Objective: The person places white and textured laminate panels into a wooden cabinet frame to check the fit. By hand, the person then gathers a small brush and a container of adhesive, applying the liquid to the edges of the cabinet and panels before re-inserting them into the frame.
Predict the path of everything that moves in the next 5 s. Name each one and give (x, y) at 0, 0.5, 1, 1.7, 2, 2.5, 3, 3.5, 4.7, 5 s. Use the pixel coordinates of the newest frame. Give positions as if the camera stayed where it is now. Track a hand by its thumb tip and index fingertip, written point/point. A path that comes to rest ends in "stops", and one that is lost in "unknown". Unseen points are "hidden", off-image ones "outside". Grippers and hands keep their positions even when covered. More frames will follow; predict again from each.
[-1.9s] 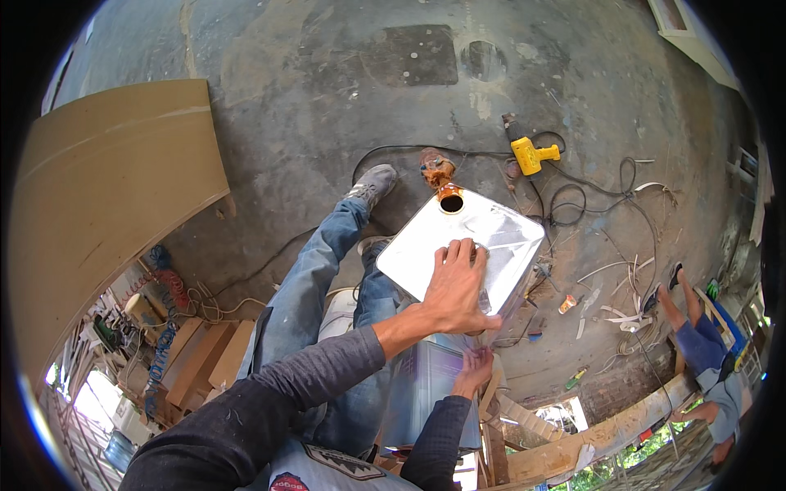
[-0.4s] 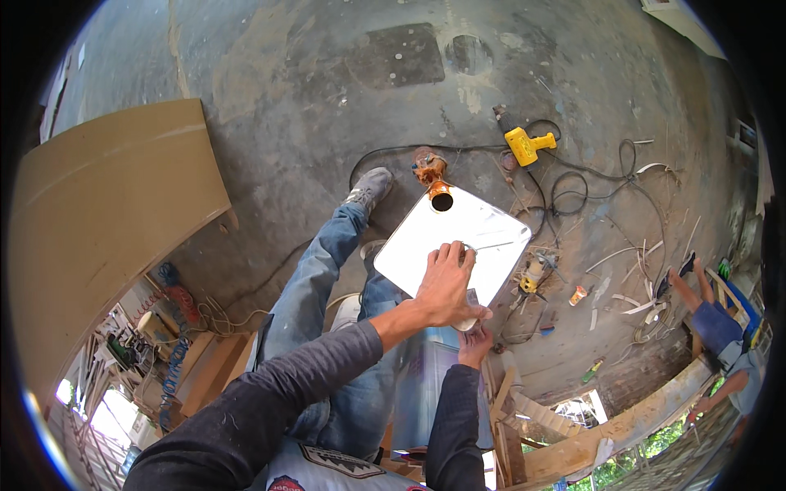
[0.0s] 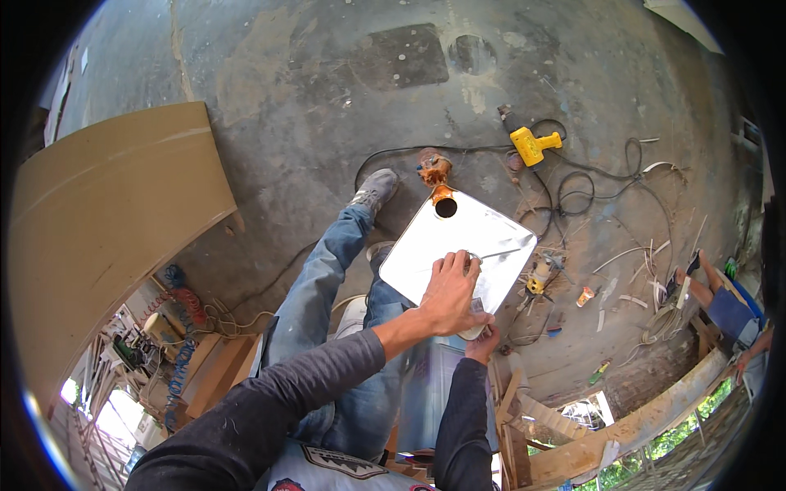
square metal adhesive tin: (458, 259) (459, 260) (452, 256) (454, 258) (461, 289) (454, 266) (450, 261) (466, 317) (486, 242) (488, 240)
left hand: (490, 320)/(477, 263) (490, 324)/(477, 265) (480, 314)/(471, 259) (477, 312)/(473, 262) (478, 356)/(484, 299) (476, 323)/(476, 270) (469, 308)/(469, 261) (480, 408)/(494, 351) (495, 293)/(492, 257) (465, 281)/(473, 259)
right hand: (494, 324)/(485, 319) (490, 320)/(482, 314) (488, 319)/(479, 315) (488, 329)/(477, 323) (487, 333)/(476, 325) (487, 323)/(477, 315) (485, 325)/(472, 320) (483, 332)/(469, 321) (453, 332)/(439, 318) (417, 326)/(409, 319)

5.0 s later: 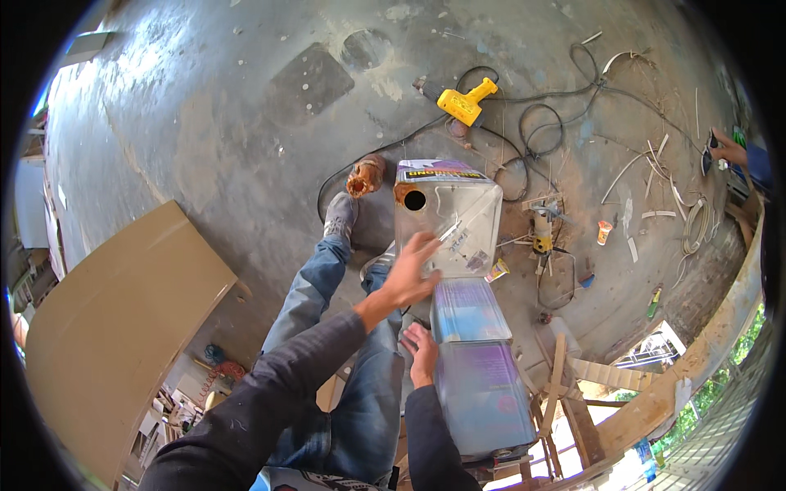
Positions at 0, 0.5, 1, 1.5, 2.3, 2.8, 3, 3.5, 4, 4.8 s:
plastic bottle of brown adhesive: (365, 176) (365, 177) (350, 179) (249, 269) (226, 404) (165, 380) (163, 375) (166, 361) (157, 344) (198, 280)
small round tin cap: hidden hidden hidden (525, 435) (525, 435) hidden hidden hidden (525, 460) (431, 204)
left hand: (433, 271)/(434, 245) (359, 202)/(367, 159) (354, 201)/(357, 167) (254, 283)/(236, 208) (220, 413)/(167, 357) (169, 384)/(127, 341) (164, 376)/(128, 338) (164, 362)/(135, 323) (163, 347)/(134, 307) (203, 302)/(173, 259)
right hand: (418, 330)/(411, 325) (373, 337)/(376, 334) (353, 328)/(359, 326) (388, 373)/(396, 367) (504, 412)/(515, 410) (496, 412)/(514, 406) (490, 417)/(516, 412) (495, 416)/(517, 409) (508, 411)/(515, 410) (407, 204)/(413, 205)

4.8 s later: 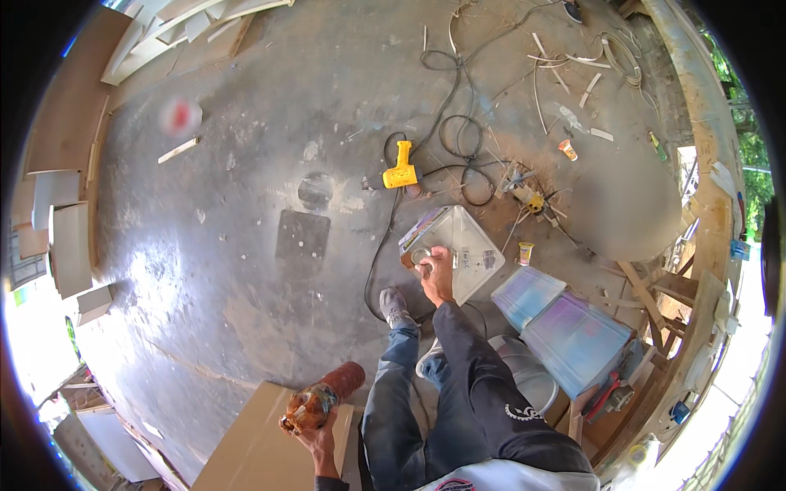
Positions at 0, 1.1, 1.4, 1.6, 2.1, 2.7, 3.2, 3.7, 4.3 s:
plastic bottle of brown adhesive: (322, 396) (320, 368) (318, 365) (317, 359) (324, 356) (392, 421) (520, 475) (518, 488) outside
left hand: (333, 410)/(297, 397) (331, 385)/(297, 363) (328, 381)/(296, 361) (326, 377)/(295, 356) (334, 381)/(297, 357) (403, 434)/(358, 393) (531, 489)/(519, 458) outside/(546, 471) outside/(482, 489)
right hand: (420, 266)/(424, 264) (424, 260)/(432, 252) (421, 268)/(429, 259) (422, 265)/(430, 260) (417, 261)/(427, 258) (475, 402)/(480, 400) (535, 479)/(531, 475) outside (588, 490)/outside

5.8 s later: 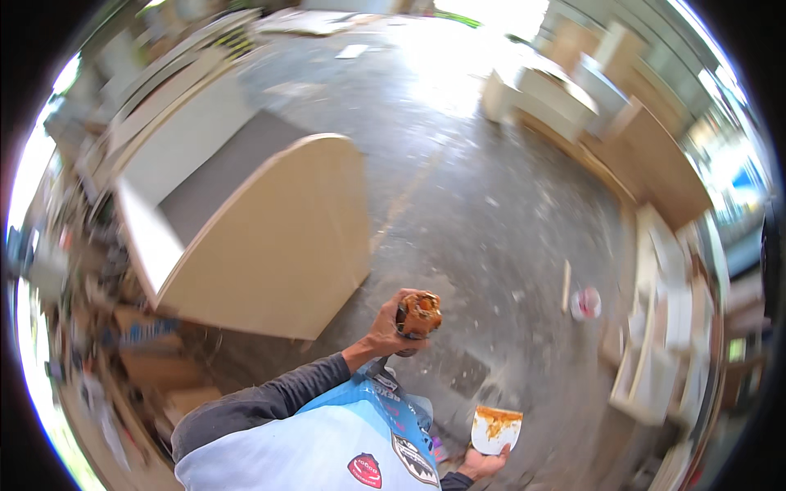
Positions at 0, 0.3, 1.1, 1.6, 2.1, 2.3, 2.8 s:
plastic bottle of brown adhesive: (416, 319) (401, 317) (342, 466) outside outside outside outside
white glue-stained spreader: (496, 430) (517, 352) (417, 322) (309, 388) (232, 375) (209, 357) (186, 357)
left hand: (430, 344)/(425, 299) (425, 339)/(395, 306) (344, 451)/(315, 473) outside outside outside outside
right hand: (509, 444)/(508, 428) (536, 358)/(524, 348) (422, 306)/(407, 308) (313, 375)/(312, 376) (233, 360)/(233, 364) (212, 344)/(211, 347) (188, 348)/(190, 351)

